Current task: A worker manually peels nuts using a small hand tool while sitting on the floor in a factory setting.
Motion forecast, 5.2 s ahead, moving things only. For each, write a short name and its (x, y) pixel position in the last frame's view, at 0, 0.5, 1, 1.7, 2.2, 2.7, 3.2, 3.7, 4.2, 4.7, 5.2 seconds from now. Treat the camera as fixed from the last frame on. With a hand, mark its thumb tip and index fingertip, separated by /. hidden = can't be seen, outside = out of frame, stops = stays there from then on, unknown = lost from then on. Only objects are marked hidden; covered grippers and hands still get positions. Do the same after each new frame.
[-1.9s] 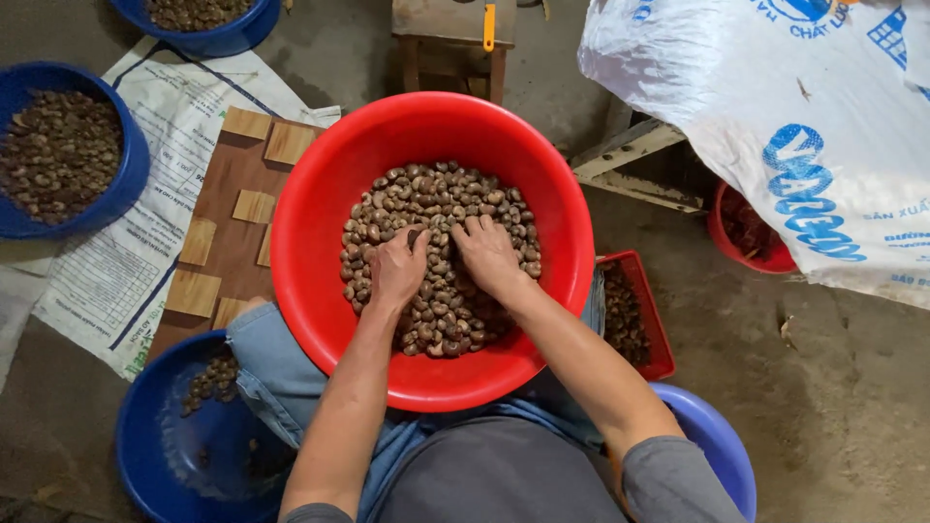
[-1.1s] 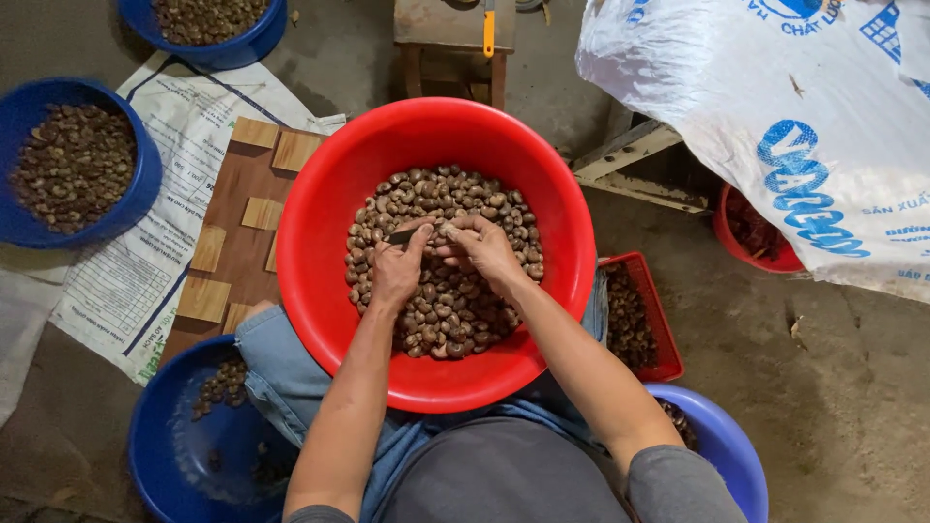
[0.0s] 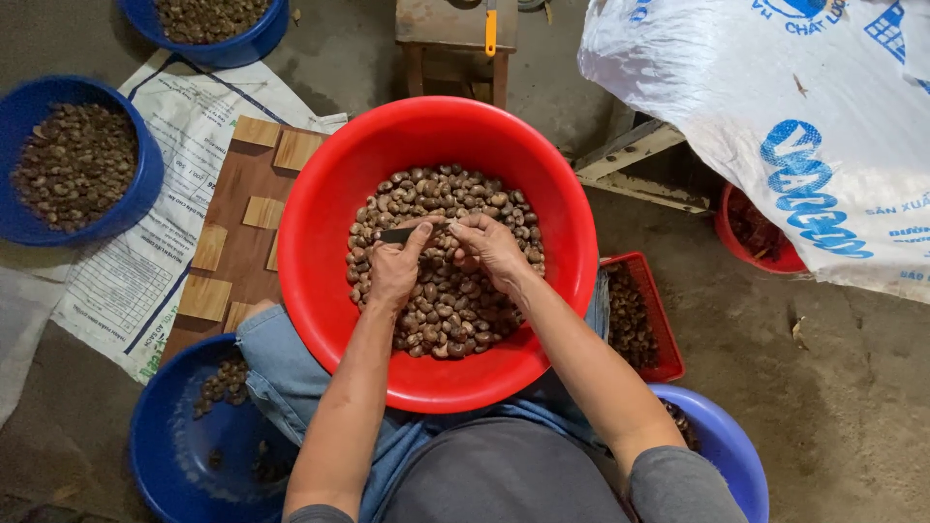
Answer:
brown cashew nut: (448, 227) (442, 237) (446, 232) (480, 226) hidden hidden hidden hidden hidden hidden hidden
right hand: (456, 227)/(462, 225) (447, 238)/(452, 218) (450, 235)/(450, 212) (472, 241)/(473, 212) (652, 378)/(669, 376) (642, 276)/(654, 276) (450, 241)/(449, 225) (453, 231)/(444, 217) stops

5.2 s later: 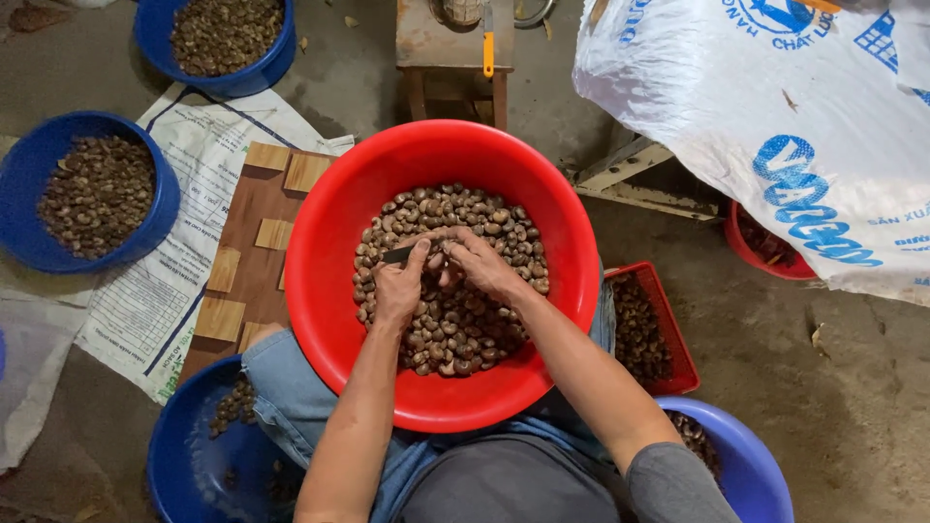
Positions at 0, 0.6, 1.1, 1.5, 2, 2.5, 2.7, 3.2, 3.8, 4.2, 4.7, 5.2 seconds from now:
left hand: (426, 240)/(434, 239) (424, 242)/(432, 240) (427, 244)/(433, 240) (426, 241)/(433, 238) (427, 241)/(437, 236) (420, 241)/(429, 234) (421, 242)/(429, 236) (418, 240)/(426, 235) (421, 230)/(436, 250) (414, 238)/(425, 234) (415, 246)/(425, 239) (403, 237)/(410, 230)
right hand: (449, 245)/(438, 235) (449, 247)/(437, 237) (451, 243)/(438, 234) (450, 245)/(438, 235) (449, 246)/(435, 234) (449, 248)/(437, 235) (447, 247)/(436, 236) (444, 246)/(435, 232) (444, 247)/(440, 237) (442, 249)/(440, 236) (440, 252)/(445, 238) (619, 291)/(644, 292)

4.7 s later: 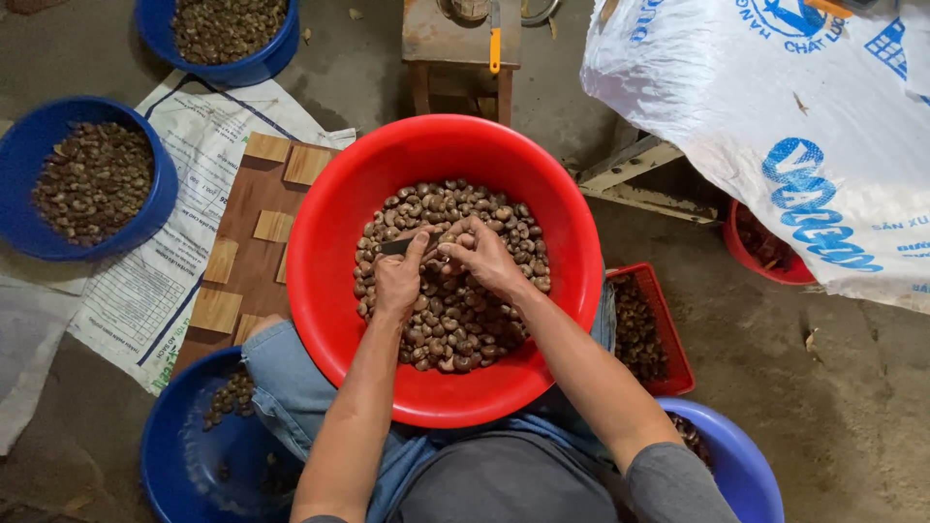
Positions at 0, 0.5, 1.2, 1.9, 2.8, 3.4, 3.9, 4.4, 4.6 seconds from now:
small dark peeling knife: (398, 247) (388, 244) (309, 338) (406, 234) (421, 238) (414, 242) stops
brown cashew nut: hidden hidden hidden hidden (468, 228) (457, 237) stops
left hand: (419, 239)/(428, 233) (407, 230)/(414, 224) (329, 318)/(336, 303) (421, 222)/(425, 225) (442, 232)/(450, 228) (438, 229)/(450, 224) (446, 234)/(454, 228) stops
right hand: (444, 246)/(449, 232) (622, 290)/(648, 291) (664, 453)/(681, 460) (490, 256)/(486, 241) (475, 228)/(474, 225) (465, 240)/(466, 223) (460, 248)/(461, 227) stops

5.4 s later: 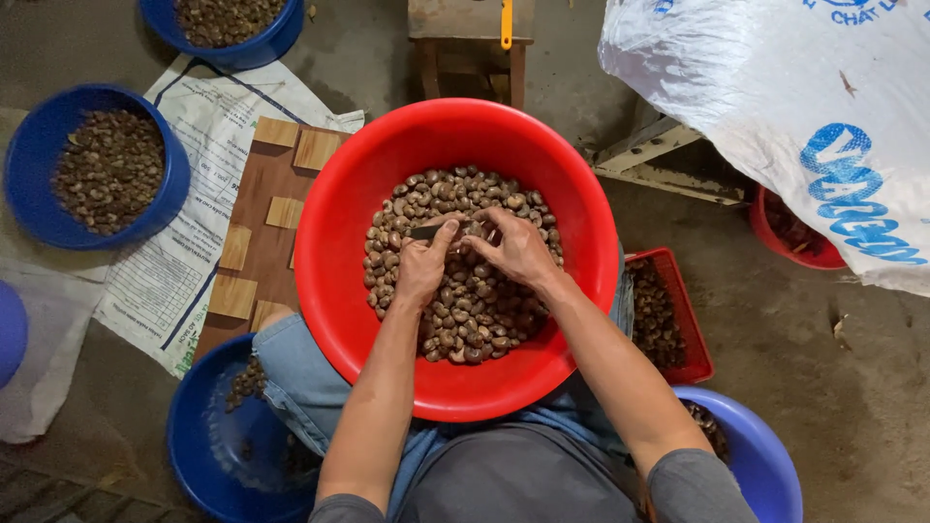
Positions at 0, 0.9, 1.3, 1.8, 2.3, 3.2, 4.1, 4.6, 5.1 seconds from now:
right hand: (473, 235)/(476, 216) (479, 234)/(474, 213) (480, 225)/(474, 211) (480, 223)/(473, 207) (682, 262)/(697, 245) (582, 247)/(580, 226) (489, 225)/(488, 211) stops

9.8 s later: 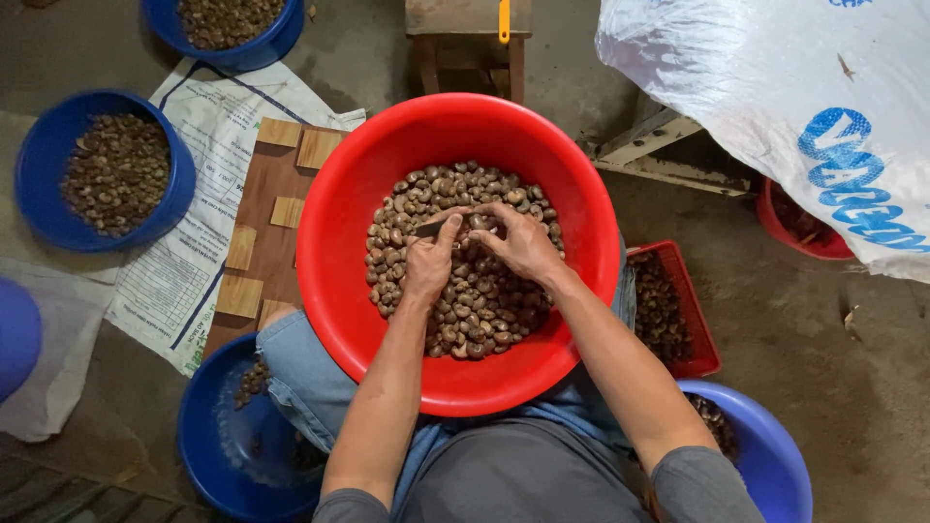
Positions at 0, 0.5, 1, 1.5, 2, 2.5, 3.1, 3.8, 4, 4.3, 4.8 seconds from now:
right hand: (481, 231)/(479, 207) (485, 228)/(486, 206) (666, 271)/(696, 261) (703, 386)/(737, 400) (587, 398)/(559, 389) (562, 348)/(539, 331) (541, 298)/(520, 265) (505, 195)/(505, 185) (508, 223)/(506, 200) (509, 231)/(508, 223) (478, 214)/(471, 208)

